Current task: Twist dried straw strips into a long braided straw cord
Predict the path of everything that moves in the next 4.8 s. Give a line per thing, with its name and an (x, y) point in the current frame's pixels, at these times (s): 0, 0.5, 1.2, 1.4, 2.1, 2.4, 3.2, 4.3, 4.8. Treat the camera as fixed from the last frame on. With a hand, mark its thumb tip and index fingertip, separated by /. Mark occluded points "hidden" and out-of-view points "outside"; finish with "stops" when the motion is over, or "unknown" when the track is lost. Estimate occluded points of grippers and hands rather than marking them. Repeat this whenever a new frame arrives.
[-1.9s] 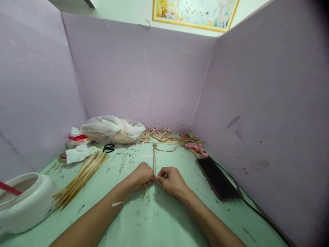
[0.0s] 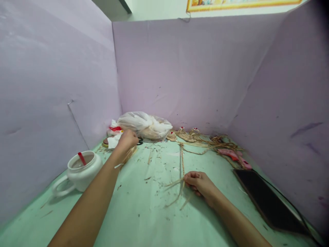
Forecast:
dried straw strip: hidden hidden (140, 150) (139, 168) (137, 167) (155, 175) (158, 194) (159, 186) (159, 189)
dried straw strip: hidden hidden (159, 151) (151, 172) (166, 165) stops
left hand: (137, 143)/(138, 143) (135, 151)/(133, 148) (147, 133)/(145, 135) (148, 146)/(146, 147) (146, 151)/(146, 153) (163, 168)/(163, 169) (183, 180)/(177, 180) (182, 179)/(180, 181) (184, 179)/(181, 182)

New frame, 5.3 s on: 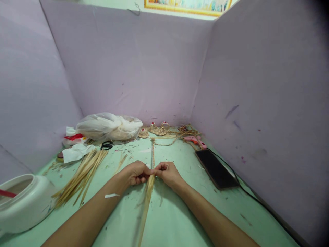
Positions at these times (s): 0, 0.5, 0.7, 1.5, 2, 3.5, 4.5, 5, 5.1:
dried straw strip: (145, 208) (152, 208) (146, 208) (167, 206) (161, 208) (167, 213) (164, 213) (173, 211) (173, 210)
right hand: (153, 172)/(155, 173) (153, 173)/(155, 174) (152, 172)/(155, 173) (152, 170)/(156, 172) (155, 172)/(157, 174) (158, 178)/(156, 181) (155, 174)/(154, 175) (156, 173)/(157, 175) (157, 173)/(157, 174)

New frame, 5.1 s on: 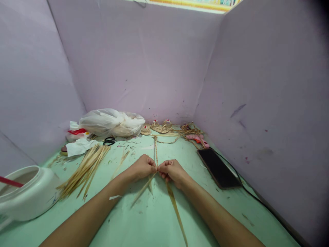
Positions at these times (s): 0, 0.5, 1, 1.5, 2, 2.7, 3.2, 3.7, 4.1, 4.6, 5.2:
dried straw strip: (175, 206) (171, 209) (163, 208) (165, 206) (165, 208) (140, 207) (146, 202) (152, 198) (141, 204) (142, 206) (142, 207)
dried straw strip: (118, 168) (118, 168) (118, 168) (118, 168) (118, 168) (118, 168) (118, 168) (98, 163) (139, 163) (180, 186) (179, 196)
left hand: (154, 172)/(154, 174) (160, 181)/(160, 182) (157, 170)/(156, 174) (154, 171)/(154, 173) stops
right hand: (159, 170)/(160, 171) (160, 171)/(159, 170) (156, 170)/(158, 172) (157, 171)/(158, 172) (158, 178)/(157, 182) (157, 173)/(159, 176) (136, 153)/(137, 156) (125, 137)/(125, 138) (161, 164)/(164, 164) (160, 171)/(161, 170) (157, 172)/(160, 170)

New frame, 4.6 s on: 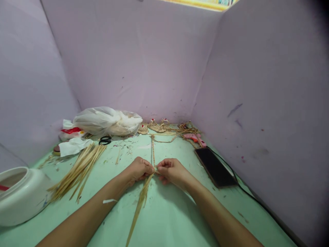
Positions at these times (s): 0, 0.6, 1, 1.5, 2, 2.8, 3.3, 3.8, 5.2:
dried straw strip: (139, 207) (139, 208) (140, 207) (141, 210) (146, 211) (144, 212) (146, 212) (145, 211) (151, 215)
dried straw strip: (177, 187) (179, 197) (182, 205) (180, 207) (178, 207) (178, 207) (179, 197) (179, 188) (141, 218)

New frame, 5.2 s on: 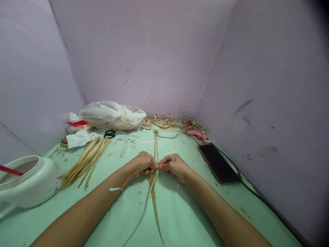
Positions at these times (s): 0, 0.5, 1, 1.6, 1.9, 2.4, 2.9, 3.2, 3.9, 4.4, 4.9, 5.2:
dried straw strip: (155, 206) (153, 197) (152, 193) (160, 189) (159, 193) (155, 194) (161, 185) (162, 190) (162, 194) (167, 191) (145, 183) (133, 178)
dried straw strip: (144, 208) (145, 206) (151, 210) (149, 207) (148, 209) (149, 209) (152, 209) (146, 204) (184, 202) (184, 190) (187, 204) (189, 203)
left hand: (156, 167)/(156, 168) (153, 168)/(152, 172) (162, 176)/(160, 176) (156, 168)/(154, 169) (157, 169)/(157, 171) (155, 169)/(155, 170) (155, 170)/(156, 170) (151, 171)/(152, 174) (150, 162)/(152, 160) (156, 169)/(154, 171) stops
right hand: (159, 169)/(160, 167) (160, 168)/(160, 169) (160, 167)/(160, 167) (161, 166)/(159, 169) (163, 168)/(164, 173) (156, 169)/(160, 175) (158, 170)/(160, 171) (160, 168)/(161, 170) (159, 169)/(159, 168) (158, 170)/(159, 168) (161, 175)/(160, 179) (159, 180)/(161, 184)

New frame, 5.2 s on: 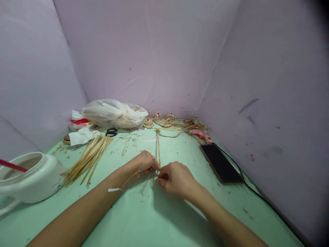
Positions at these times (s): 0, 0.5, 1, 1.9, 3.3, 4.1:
dried straw strip: (135, 176) (151, 204) (152, 199) (155, 204) stops
dried straw strip: (191, 202) (193, 200) (185, 197) (188, 200) (194, 204) (193, 203)
dried straw strip: hidden hidden hidden (96, 154) (123, 181) (132, 195)
left hand: (158, 169)/(157, 168) (156, 170)/(158, 170) (151, 168)/(153, 170) (102, 142)/(101, 142) (144, 166)/(145, 168) (156, 169)/(155, 172)
right hand: (161, 179)/(163, 182) (161, 169)/(163, 172) (159, 170)/(161, 171) stops

